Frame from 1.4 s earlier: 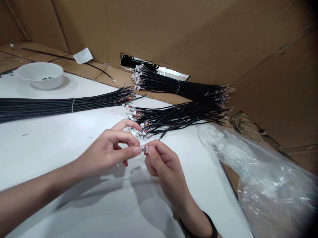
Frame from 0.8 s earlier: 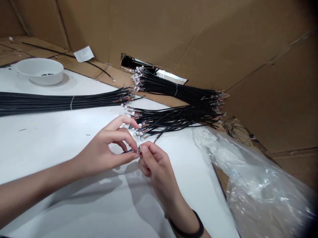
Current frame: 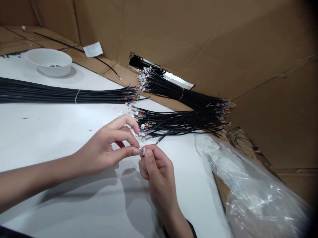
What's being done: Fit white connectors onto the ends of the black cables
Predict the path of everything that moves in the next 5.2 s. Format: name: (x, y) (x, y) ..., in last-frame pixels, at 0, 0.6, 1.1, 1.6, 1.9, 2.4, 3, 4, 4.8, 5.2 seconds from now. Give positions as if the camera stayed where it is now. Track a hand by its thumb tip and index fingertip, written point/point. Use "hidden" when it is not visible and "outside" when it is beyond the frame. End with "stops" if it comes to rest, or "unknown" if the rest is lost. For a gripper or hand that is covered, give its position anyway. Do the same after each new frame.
black cable: hidden hidden hidden (121, 154) (121, 153) hidden hidden (140, 148) (139, 152) hidden
left hand: (139, 149)/(137, 156) (140, 151)/(135, 157) (140, 150)/(135, 155) (135, 148)/(139, 154) (136, 147)/(138, 154) (133, 146)/(136, 155) (134, 147)/(135, 151) (137, 147)/(131, 157) (136, 153)/(134, 157) (133, 154)/(137, 154)
right hand: (147, 145)/(142, 158) (147, 147)/(140, 161) (145, 147)/(138, 160) (147, 145)/(140, 159) (146, 145)/(140, 159) (145, 146)/(139, 160) (144, 147)/(142, 166) (150, 147)/(142, 164) (143, 153)/(139, 149) (144, 154)/(140, 153)

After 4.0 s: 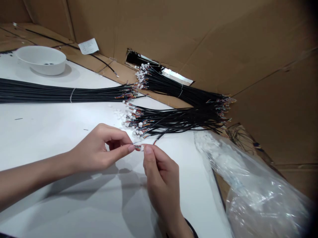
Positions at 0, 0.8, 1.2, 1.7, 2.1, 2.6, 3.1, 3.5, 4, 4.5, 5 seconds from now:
black cable: (137, 147) (136, 151) hidden hidden hidden hidden hidden (137, 151) (136, 151) (134, 151) (129, 151)
left hand: (134, 146)/(128, 157) (132, 152)/(130, 157) (130, 153)/(134, 153) (128, 159)/(131, 157) (128, 163)/(136, 156) (130, 169)/(137, 160) (130, 156)/(134, 155) (132, 151)/(133, 154) (128, 152)/(131, 156) (130, 148)/(134, 151) (132, 150)/(137, 150)
right hand: (146, 146)/(139, 164) (140, 152)/(136, 148) (141, 153)/(137, 152) (142, 155)/(136, 157) (142, 156)/(136, 157) (144, 156)/(136, 165) (141, 156)/(136, 162) (146, 147)/(141, 166) (139, 153)/(141, 173) (142, 146)/(138, 165) (144, 144)/(143, 162)

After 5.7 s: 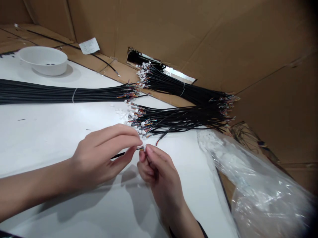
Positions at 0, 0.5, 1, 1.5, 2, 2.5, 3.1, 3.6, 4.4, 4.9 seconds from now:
black cable: (118, 155) (121, 155) (122, 157) hidden hidden hidden hidden hidden outside hidden
small white connector: (144, 147) (145, 148) (145, 150) (145, 150) (144, 151) (144, 151) (142, 150) (141, 151) (153, 145) (146, 156)
left hand: (133, 144)/(141, 145) (134, 145)/(138, 153) (137, 147)/(138, 158) (136, 150)/(137, 160) (139, 147)/(140, 160) (137, 149)/(146, 151) (131, 149)/(138, 157) (129, 153)/(134, 165) (136, 151)/(144, 137) (148, 156)/(137, 161)
right hand: (146, 144)/(143, 161) (146, 146)/(144, 163) (146, 146)/(143, 166) (146, 145)/(143, 166) (144, 146)/(139, 166) (139, 156)/(138, 166) (141, 155)/(140, 168) (141, 156)/(141, 170) (156, 141)/(148, 155) (150, 150)/(151, 168)

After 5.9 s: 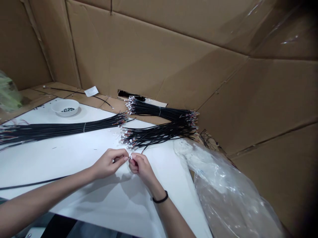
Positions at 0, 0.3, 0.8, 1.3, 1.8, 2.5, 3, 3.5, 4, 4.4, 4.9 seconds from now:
black cable: (50, 180) (50, 180) (50, 180) (46, 164) (132, 52) (167, 134) hidden hidden hidden hidden hidden
small white connector: (130, 157) (130, 159) (136, 151) (128, 161) hidden hidden hidden hidden hidden hidden hidden
left hand: (128, 158)/(127, 164) (130, 160)/(128, 166) (125, 154)/(128, 149) (107, 156)/(109, 155) (144, 129)/(141, 124) (151, 142)/(154, 138) (108, 126)/(111, 114) (92, 146)/(93, 124) (102, 149)/(100, 133) (112, 154)/(112, 130) (113, 154)/(115, 131)
right hand: (129, 151)/(131, 164) (129, 154)/(132, 166) (135, 148)/(130, 150) (128, 155)/(123, 154) (126, 155)/(121, 160) (124, 155)/(122, 164) (131, 156)/(135, 137) (141, 151)/(149, 135) (137, 149)/(144, 140) (132, 154)/(147, 134) (132, 154)/(140, 136)

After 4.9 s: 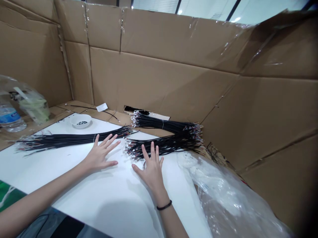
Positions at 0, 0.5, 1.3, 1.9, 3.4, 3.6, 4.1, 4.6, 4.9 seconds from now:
black cable: hidden hidden hidden hidden (41, 109) (45, 107) (42, 101) (64, 116) (68, 137)
left hand: (117, 162)/(120, 141) (118, 165)/(122, 148) (91, 141)/(90, 135) (89, 142)/(88, 138) (52, 110)/(43, 112) (54, 108)/(44, 109) (68, 105)/(57, 104) (73, 115)/(70, 112) (73, 135)/(72, 131)
right hand: (135, 163)/(142, 146) (135, 164)/(141, 146) (140, 162)/(143, 144) stops

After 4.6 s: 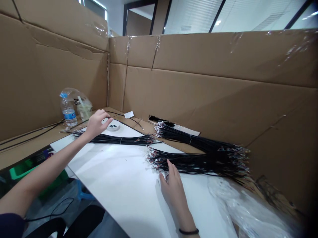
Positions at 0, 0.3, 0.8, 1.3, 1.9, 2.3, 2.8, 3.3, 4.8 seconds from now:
black cable: (103, 119) (102, 136) (108, 127) (102, 108) (115, 163) (117, 178) stops
left hand: (112, 119)/(110, 117) (107, 135)/(107, 131) (113, 128)/(109, 127) (129, 126)/(119, 131) (124, 175)/(118, 175) (108, 192)/(109, 192) (136, 156)/(140, 151) (138, 152)/(140, 147) (163, 175)/(164, 151)
right hand: (163, 172)/(167, 160) (163, 173)/(167, 160) (163, 172)/(167, 160) (164, 173)/(167, 160) (164, 173)/(167, 160) (164, 177)/(165, 161) (159, 182)/(169, 159) (157, 180)/(169, 159) (166, 168)/(164, 169)

